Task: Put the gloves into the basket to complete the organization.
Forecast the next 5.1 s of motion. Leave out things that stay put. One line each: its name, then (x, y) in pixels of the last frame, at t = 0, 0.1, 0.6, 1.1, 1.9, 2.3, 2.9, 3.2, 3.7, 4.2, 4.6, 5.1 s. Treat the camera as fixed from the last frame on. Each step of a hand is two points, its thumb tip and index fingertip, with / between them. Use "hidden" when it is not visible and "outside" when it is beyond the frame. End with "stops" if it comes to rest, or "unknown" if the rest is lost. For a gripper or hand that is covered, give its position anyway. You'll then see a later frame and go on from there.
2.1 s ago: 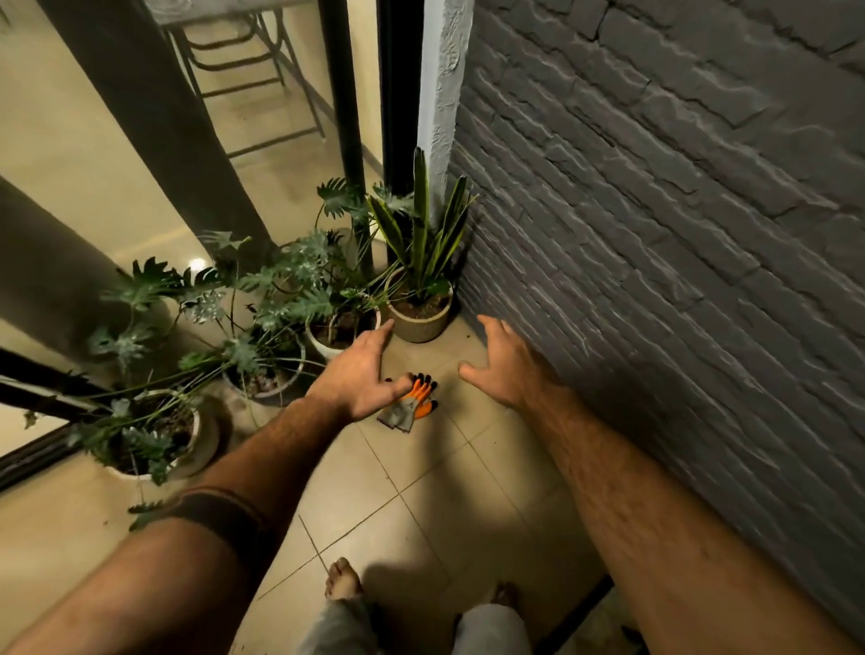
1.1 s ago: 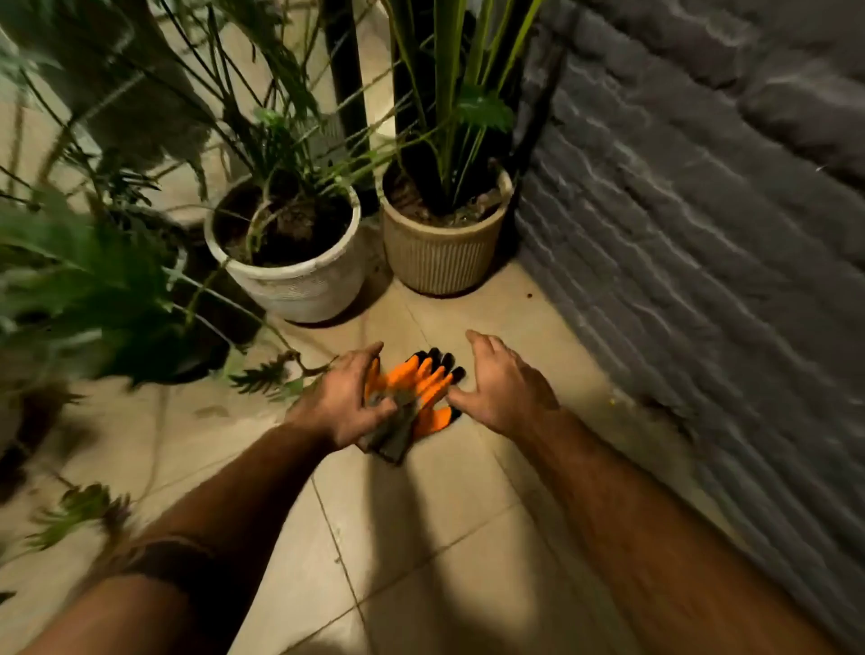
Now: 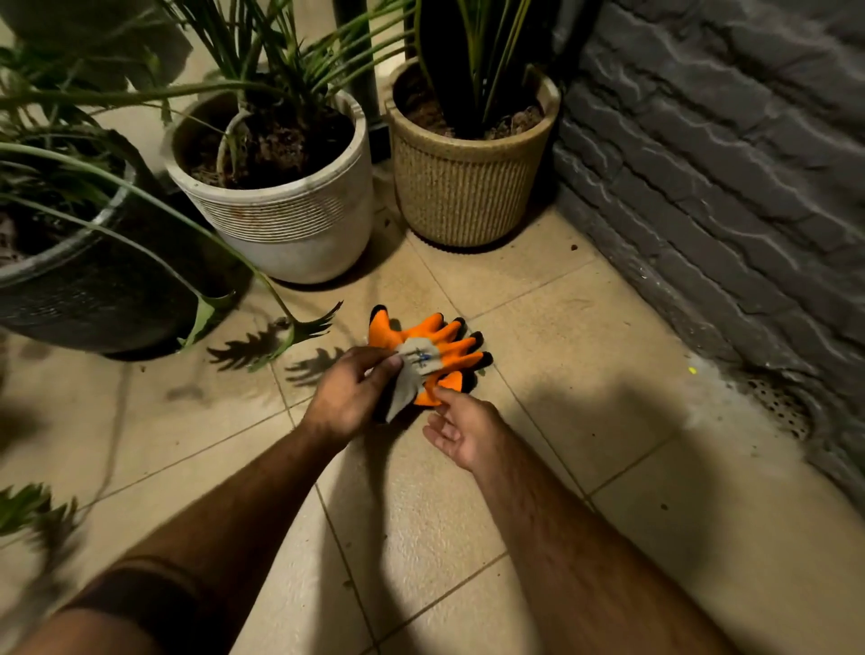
orange and grey work glove: (396, 348) (400, 349) (429, 382) (415, 375) outside hidden hidden hidden hidden hidden hidden hidden
orange and grey work glove: (430, 361) (436, 360) (474, 369) (522, 374) (855, 47) hidden hidden hidden hidden hidden hidden hidden
left hand: (401, 357)/(403, 363) (405, 354)/(411, 361) (430, 367)/(428, 383) (416, 364)/(413, 360) outside/(496, 29) unknown
right hand: (435, 389)/(429, 395) (447, 383)/(430, 382) (469, 372)/(449, 368) (518, 386)/(517, 375) outside/(772, 59) unknown

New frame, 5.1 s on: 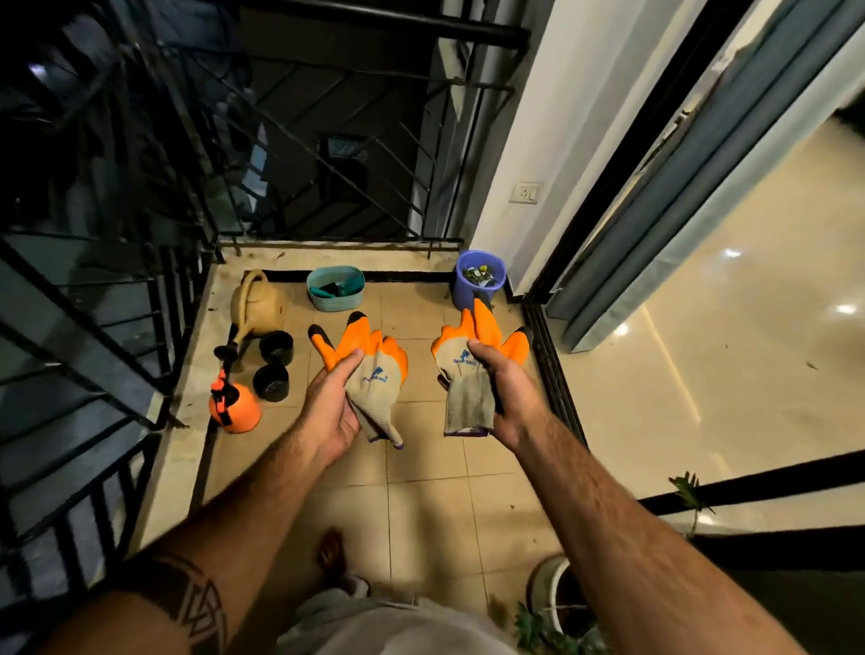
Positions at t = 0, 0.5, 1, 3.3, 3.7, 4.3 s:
orange and grey work glove: (370, 373) (337, 265) (329, 176) hidden hidden (323, 290)
orange and grey work glove: (473, 365) (410, 243) (404, 153) hidden hidden (328, 284)
left hand: (363, 357)/(367, 355) (328, 238)/(333, 251) (320, 157)/(326, 170) unknown
right hand: (465, 346)/(457, 351) (404, 229)/(395, 240) (401, 149)/(397, 155) unknown

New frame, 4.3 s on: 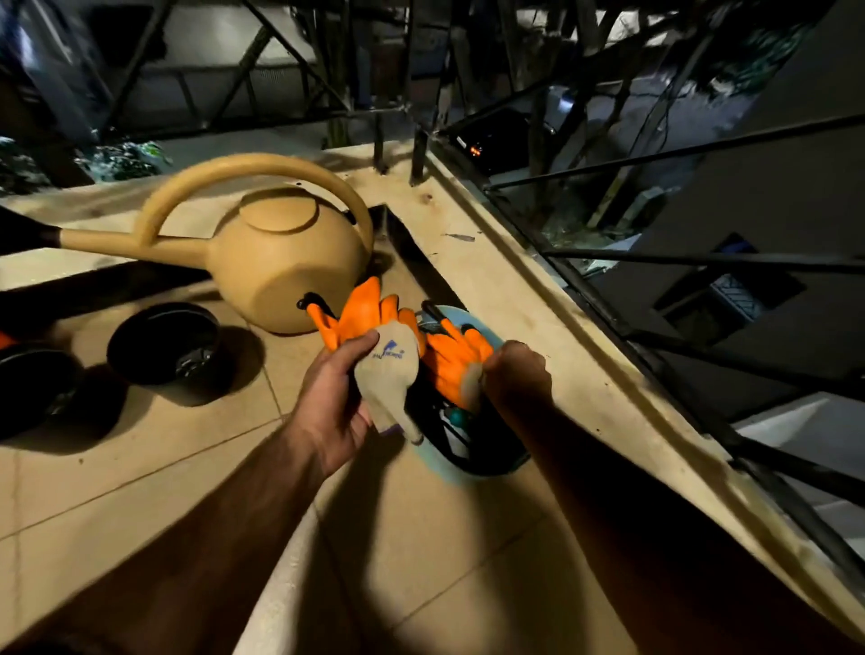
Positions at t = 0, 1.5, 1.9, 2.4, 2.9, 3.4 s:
orange and grey work glove: (378, 354) (467, 369) (458, 396) (448, 379) (446, 379) (456, 392)
orange and grey work glove: (457, 362) (484, 385) (469, 406) (467, 382) (466, 383) (474, 401)
left hand: (381, 335)/(396, 323) (448, 357)/(440, 347) (441, 381)/(432, 358) (471, 435)/(471, 407) (472, 435)/(471, 411) (450, 416)/(437, 354)
right hand: (484, 364)/(496, 365) (493, 379)/(492, 349) (501, 387)/(491, 362) (477, 421)/(480, 388) (475, 413)/(483, 387) (474, 399)/(514, 349)

